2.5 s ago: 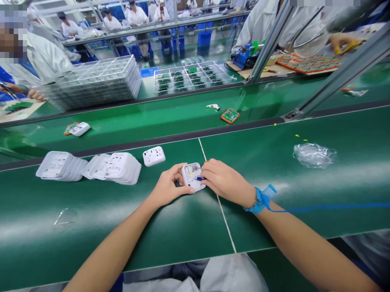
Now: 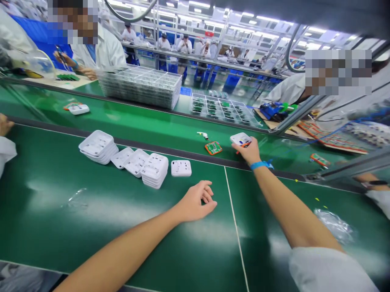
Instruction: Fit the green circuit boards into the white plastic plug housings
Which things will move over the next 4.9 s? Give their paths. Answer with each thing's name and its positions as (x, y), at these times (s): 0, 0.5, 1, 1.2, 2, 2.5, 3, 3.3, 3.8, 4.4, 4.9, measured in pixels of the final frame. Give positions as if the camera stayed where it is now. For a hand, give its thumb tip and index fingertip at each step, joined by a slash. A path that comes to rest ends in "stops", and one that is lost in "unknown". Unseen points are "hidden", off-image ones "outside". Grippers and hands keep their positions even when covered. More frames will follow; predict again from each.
white plastic plug housing: (240, 140) (228, 136) stops
green circuit board with orange rim: (246, 145) (231, 145) stops
green circuit board with orange rim: (213, 148) (208, 147) (209, 208) (210, 210) (205, 228) (209, 232) (209, 231) (209, 232) (208, 232) (209, 232) (222, 229)
left hand: (217, 204)/(214, 184) (214, 200)/(206, 176) (209, 189)/(208, 179) (213, 191)/(213, 183) (225, 204)/(219, 204) (223, 206)/(223, 211) (226, 211)/(225, 216) (227, 212)/(226, 217) (228, 213)/(225, 221) (226, 208)/(225, 210) (193, 179)/(194, 169)
right hand: (234, 147)/(249, 138) (202, 150)/(215, 139) (205, 215)/(218, 189) (222, 198)/(220, 188) (227, 196)/(223, 195) (230, 202)/(223, 205) (235, 204)/(225, 207) (235, 205)/(226, 208) (233, 208)/(225, 209) (234, 207)/(226, 210) (234, 206)/(242, 205)

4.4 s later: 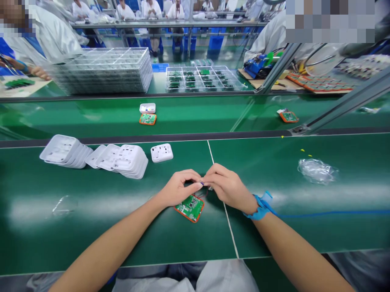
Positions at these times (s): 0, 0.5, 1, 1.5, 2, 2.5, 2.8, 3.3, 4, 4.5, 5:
green circuit board with orange rim: (190, 208) (210, 201) (214, 197) (214, 200) (215, 202) hidden hidden hidden hidden (217, 180) (217, 179)
white plastic plug housing: (161, 152) (169, 155) (189, 178) (192, 179) (198, 186) (195, 183) (198, 181) (200, 181) (198, 182) (202, 179) (201, 178)
left hand: (201, 183)/(202, 185) (173, 162)/(172, 152) (188, 174)/(188, 166) (186, 167)/(191, 170) (201, 180)/(193, 178) (200, 179)/(193, 174) (202, 199)/(199, 169) (204, 205)/(199, 171) (204, 203)/(198, 170) (202, 200)/(196, 167) (201, 198)/(196, 166)
right hand: (210, 180)/(202, 184) (216, 178)/(224, 175) (211, 171)/(206, 171) (208, 179)/(202, 177) (206, 179)/(200, 178) (199, 182)/(198, 177) (202, 181)/(201, 181) (203, 180)/(203, 187) (201, 180)/(203, 189) (202, 186)/(205, 179) (204, 178)/(206, 182)

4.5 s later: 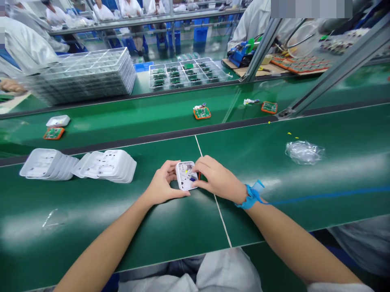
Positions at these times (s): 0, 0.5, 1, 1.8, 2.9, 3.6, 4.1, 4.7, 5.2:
green circuit board with orange rim: (199, 175) (199, 174) (199, 173) (184, 179) (161, 115) stops
white plastic plug housing: (187, 176) (185, 175) (184, 178) (170, 172) (148, 105) stops
green circuit board with orange rim: (202, 113) (202, 113) (202, 113) (202, 113) (126, 163) (167, 203) (169, 202) (157, 204) (158, 203)
left hand: (189, 196)/(182, 165) (189, 194)/(182, 164) (188, 196)/(185, 164) (178, 168)/(174, 158) (140, 154)/(149, 154) (184, 182)/(187, 177) (186, 185)/(188, 180) (180, 176)/(181, 175) (180, 175)/(182, 175)
right hand: (189, 182)/(192, 175) (192, 175)/(194, 178) (190, 188)/(187, 161) (180, 185)/(176, 158) (158, 161)/(162, 134) (190, 173)/(189, 163) (191, 179)/(185, 176) (185, 165)/(186, 164) (184, 168)/(184, 170)

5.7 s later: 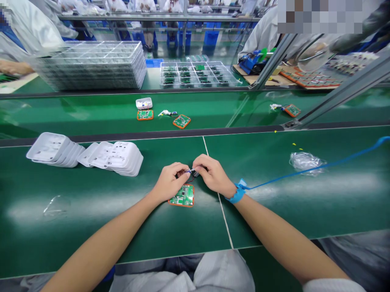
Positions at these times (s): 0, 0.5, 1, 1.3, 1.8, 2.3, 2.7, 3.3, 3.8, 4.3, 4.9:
green circuit board with orange rim: (182, 195) (183, 196) (181, 197) (190, 200) (207, 199) (209, 197) (206, 194) (217, 179) (226, 166) stops
white plastic plug housing: hidden hidden (121, 154) (120, 154) (145, 151) (191, 184) (191, 180) (195, 175) (196, 176) (196, 178) (200, 172)
left hand: (189, 173)/(190, 174) (189, 173)/(192, 173) (190, 172)/(192, 176) (162, 156)/(156, 151) (149, 146)/(143, 139) (190, 172)/(190, 170) (193, 171)/(191, 168) (197, 192)/(191, 162) stops
right hand: (197, 166)/(195, 172) (197, 166)/(195, 172) (194, 166)/(192, 173) (196, 167)/(196, 167) (198, 169)/(196, 168) (194, 174)/(191, 176) (194, 173)/(192, 175) (195, 173)/(195, 179) (194, 173)/(196, 181) (192, 175)/(193, 183) (198, 175)/(199, 180)

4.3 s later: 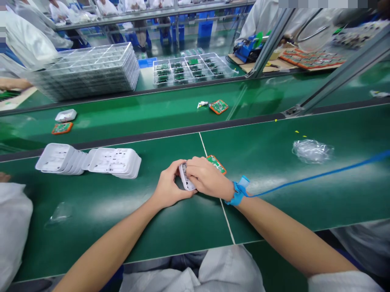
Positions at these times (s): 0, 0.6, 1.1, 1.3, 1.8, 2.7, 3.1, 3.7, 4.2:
green circuit board with orange rim: (216, 165) (216, 165) hidden hidden hidden (167, 104) stops
white plastic plug housing: (186, 177) (189, 171) (189, 176) (186, 174) (183, 146) (178, 93) stops
green circuit board with orange rim: (219, 106) (219, 106) (219, 106) (219, 106) (219, 106) (168, 180) (173, 190) (179, 195) (182, 188)
left hand: (195, 190)/(187, 162) (194, 189)/(185, 160) (192, 190)/(189, 161) (191, 186)/(188, 158) (186, 181)/(179, 159) (168, 162)/(176, 155) (184, 168)/(185, 163) (185, 168)/(188, 169) (178, 167)/(182, 159)
right hand: (188, 174)/(190, 181) (195, 173)/(197, 178) (192, 179)/(190, 161) (192, 174)/(193, 162) unknown

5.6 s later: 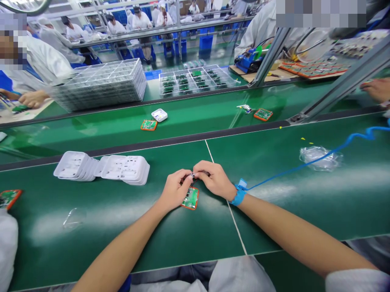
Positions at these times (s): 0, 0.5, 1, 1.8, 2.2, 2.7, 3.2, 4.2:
green circuit board with orange rim: (190, 198) (188, 201) (194, 198) (207, 199) (207, 200) (213, 188) (219, 177) (219, 177)
white plastic plug housing: (134, 168) (134, 168) (130, 168) (190, 191) (190, 190) (191, 189) (189, 188) (186, 192)
left hand: (192, 176)/(196, 179) (178, 172)/(178, 167) (136, 178)/(140, 155) (186, 182)/(185, 176) (190, 184)/(188, 178) (199, 209)/(192, 174) (198, 206)/(191, 174) (194, 204)/(194, 181)
right hand: (196, 172)/(195, 178) (195, 172)/(194, 177) (199, 175)/(198, 168) (195, 181)/(190, 183) (191, 181)/(191, 185) (195, 186)/(193, 186) (192, 185)/(195, 192) (189, 187)/(190, 193)

